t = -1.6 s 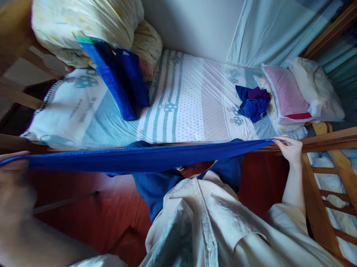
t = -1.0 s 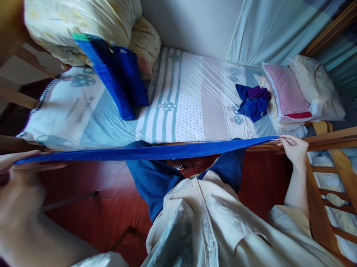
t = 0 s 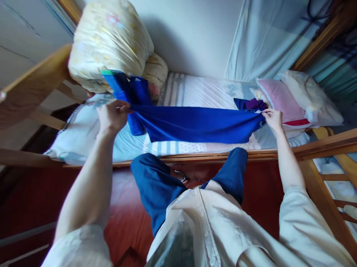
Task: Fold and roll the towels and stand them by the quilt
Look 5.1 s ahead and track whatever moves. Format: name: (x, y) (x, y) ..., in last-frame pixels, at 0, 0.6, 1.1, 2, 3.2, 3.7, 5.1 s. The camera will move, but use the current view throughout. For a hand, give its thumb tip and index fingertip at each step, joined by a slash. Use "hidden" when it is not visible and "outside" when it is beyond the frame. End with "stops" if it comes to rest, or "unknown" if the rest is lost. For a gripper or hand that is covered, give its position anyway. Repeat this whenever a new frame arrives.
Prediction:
blue towel: (198, 125) (201, 124) (200, 134) (199, 135) (195, 135) stops
left hand: (126, 104)/(129, 106) (153, 128)/(155, 129) (157, 146)/(160, 147) (179, 140)/(179, 138) (184, 144)/(184, 139) stops
right hand: (260, 112)/(261, 111) (245, 128)/(244, 126) (240, 145)/(238, 144) (242, 147)/(239, 145) (208, 135)/(206, 130) (224, 135)/(224, 130) (234, 123)/(236, 123)

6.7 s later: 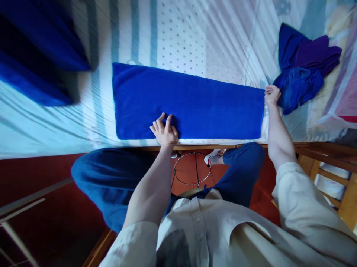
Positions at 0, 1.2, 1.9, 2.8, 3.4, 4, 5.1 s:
blue towel: (190, 106) (195, 111) stops
left hand: (173, 127)/(171, 115) (174, 126)/(172, 115) (145, 119)/(127, 106) (137, 88)/(125, 68) (177, 110)/(170, 96) (182, 119)/(179, 105) (182, 119)/(179, 105)
right hand: (264, 89)/(263, 87) (197, 121)/(202, 109) (200, 121)/(202, 108) (200, 122)/(202, 109) (199, 122)/(202, 110) (198, 122)/(202, 110) (250, 119)/(253, 111)

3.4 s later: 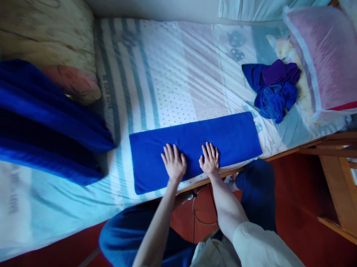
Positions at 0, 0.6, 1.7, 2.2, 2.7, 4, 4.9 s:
blue towel: (196, 151) (196, 151) (196, 151) (196, 151) (196, 151) (208, 147) (229, 206)
left hand: (180, 153)/(173, 144) (186, 159)/(181, 148) (186, 159)/(181, 148) (186, 158)/(182, 147) (186, 158)/(181, 147) (201, 122)/(202, 121) (175, 180)/(170, 186)
right hand: (201, 156)/(201, 145) (201, 156)/(201, 145) (246, 137)/(246, 129) (243, 120)/(246, 114) (212, 163)/(208, 157) (212, 166)/(209, 170) (263, 198)/(250, 190)

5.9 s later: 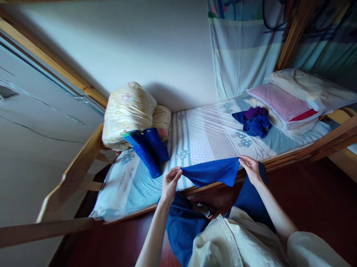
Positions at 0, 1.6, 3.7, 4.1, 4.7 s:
blue towel: (213, 172) (205, 141) (211, 158) stops
left hand: (182, 170)/(180, 169) (184, 153)/(185, 150) (197, 163)/(197, 165) (193, 154)/(192, 155) (194, 150)/(194, 150)
right hand: (238, 159)/(238, 156) (226, 142)/(225, 141) (223, 156)/(224, 156) (220, 147)/(220, 147) (218, 142)/(218, 143)

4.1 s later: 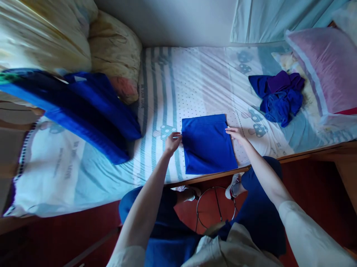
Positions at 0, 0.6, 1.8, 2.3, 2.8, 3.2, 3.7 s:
blue towel: (208, 145) (208, 145) (207, 144) (205, 139) stops
left hand: (182, 135)/(181, 134) (185, 127)/(186, 127) (183, 119)/(184, 119) (182, 115)/(181, 115) (194, 123)/(187, 115) (202, 141)/(196, 132) (196, 160)/(190, 150)
right hand: (225, 131)/(224, 130) (222, 122)/(221, 122) (223, 114)/(222, 114) (221, 113)/(221, 110) (214, 119)/(216, 110) (209, 140)/(210, 129) (222, 150)/(224, 140)

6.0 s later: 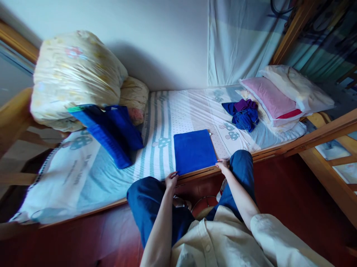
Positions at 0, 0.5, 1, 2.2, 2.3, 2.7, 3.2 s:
left hand: (178, 174)/(177, 172) (178, 171)/(178, 167) (177, 167)/(177, 166) (175, 168)/(175, 169) stops
right hand: (216, 164)/(216, 161) (215, 160)/(213, 158) (214, 160)/(212, 156) (212, 157)/(213, 158) stops

